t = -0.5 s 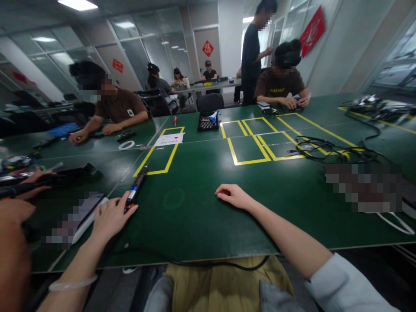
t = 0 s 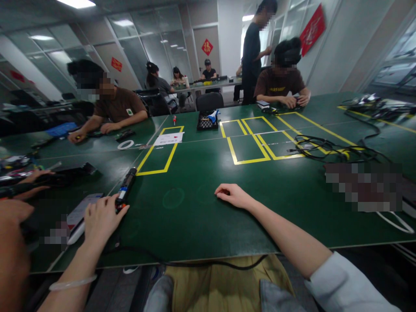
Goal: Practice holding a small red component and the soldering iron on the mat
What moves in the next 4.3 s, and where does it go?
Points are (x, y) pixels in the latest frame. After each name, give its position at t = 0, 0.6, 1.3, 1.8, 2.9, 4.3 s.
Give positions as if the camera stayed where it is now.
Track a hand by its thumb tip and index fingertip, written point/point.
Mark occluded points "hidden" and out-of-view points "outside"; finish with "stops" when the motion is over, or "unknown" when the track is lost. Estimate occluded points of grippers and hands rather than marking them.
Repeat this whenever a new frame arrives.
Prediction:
black corded soldering iron with blue label: (125, 188) (122, 193) (122, 193) (122, 193) (122, 193) (145, 186)
left hand: (126, 205)/(118, 197) (191, 184)/(194, 183) (215, 184)/(216, 189) (218, 191)/(217, 189) (218, 194)/(218, 188) (149, 204)/(142, 193)
right hand: (218, 196)/(216, 196) (218, 195)/(215, 192) (219, 191)/(219, 189) (218, 191)/(219, 187) (221, 192)/(220, 190) (220, 194)/(219, 190)

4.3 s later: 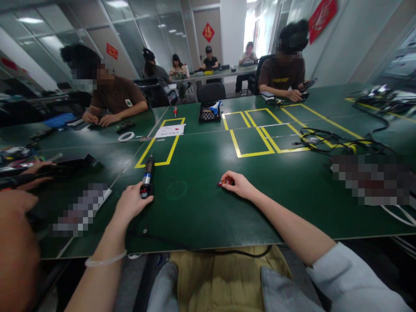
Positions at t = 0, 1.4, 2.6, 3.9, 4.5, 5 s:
black corded soldering iron with blue label: (148, 178) (219, 166) (137, 181) (129, 184) stops
left hand: (152, 195)/(145, 185) (221, 188)/(217, 171) (138, 197)/(129, 186) (221, 178)/(224, 173) (223, 182)/(221, 180) (222, 183)/(220, 180)

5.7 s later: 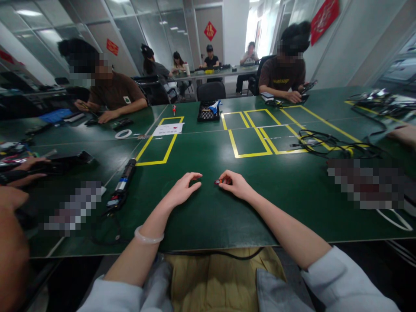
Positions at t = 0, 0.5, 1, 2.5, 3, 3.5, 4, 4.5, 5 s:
black corded soldering iron with blue label: (122, 184) (123, 182) hidden (219, 166) (190, 169) (129, 181) (124, 181) stops
left hand: (200, 184)/(202, 177) (126, 199)/(119, 190) unknown

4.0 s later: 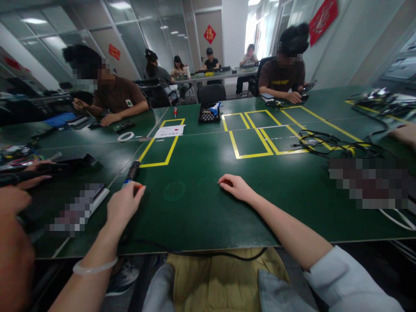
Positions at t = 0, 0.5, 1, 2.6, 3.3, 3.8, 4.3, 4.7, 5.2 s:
black corded soldering iron with blue label: (130, 177) (130, 177) (130, 177) (129, 183) (161, 173) (216, 165) stops
left hand: (146, 188)/(142, 189) (223, 181)/(225, 173) (221, 182)/(220, 183) (134, 199)/(127, 189) (166, 189)/(159, 178) (218, 186)/(214, 170) (220, 186)/(217, 169) (220, 186)/(217, 169) (218, 182)/(214, 168)

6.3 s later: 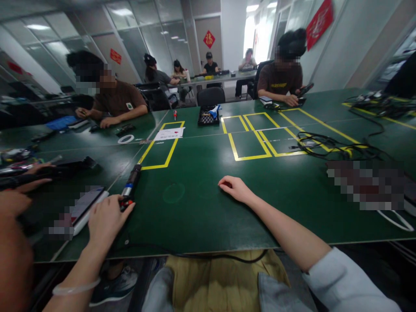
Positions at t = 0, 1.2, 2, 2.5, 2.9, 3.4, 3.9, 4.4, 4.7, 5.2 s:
black corded soldering iron with blue label: (131, 185) (129, 188) (129, 188) (129, 188) (130, 187) (132, 187) (169, 176) (214, 171) stops
left hand: (132, 204)/(123, 199) (218, 181)/(219, 184) (221, 187)/(218, 184) (200, 185)/(200, 181) (138, 202)/(127, 192) (137, 206)/(129, 195) (173, 196)/(167, 183) (217, 192)/(214, 178) (218, 192)/(215, 177) (219, 187)/(213, 172)

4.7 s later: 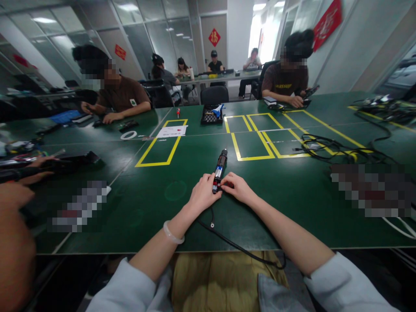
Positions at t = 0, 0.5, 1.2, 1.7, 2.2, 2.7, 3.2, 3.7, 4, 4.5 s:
black corded soldering iron with blue label: (219, 171) (219, 169) (153, 177) (139, 177) stops
left hand: (220, 192)/(217, 176) (221, 187)/(216, 171) (153, 193)/(146, 180) (139, 193)/(133, 194) (215, 182)/(218, 177) (219, 179)/(220, 185) (223, 188)/(220, 185) (222, 189)/(219, 184) (215, 186)/(212, 181) (142, 197)/(135, 184)

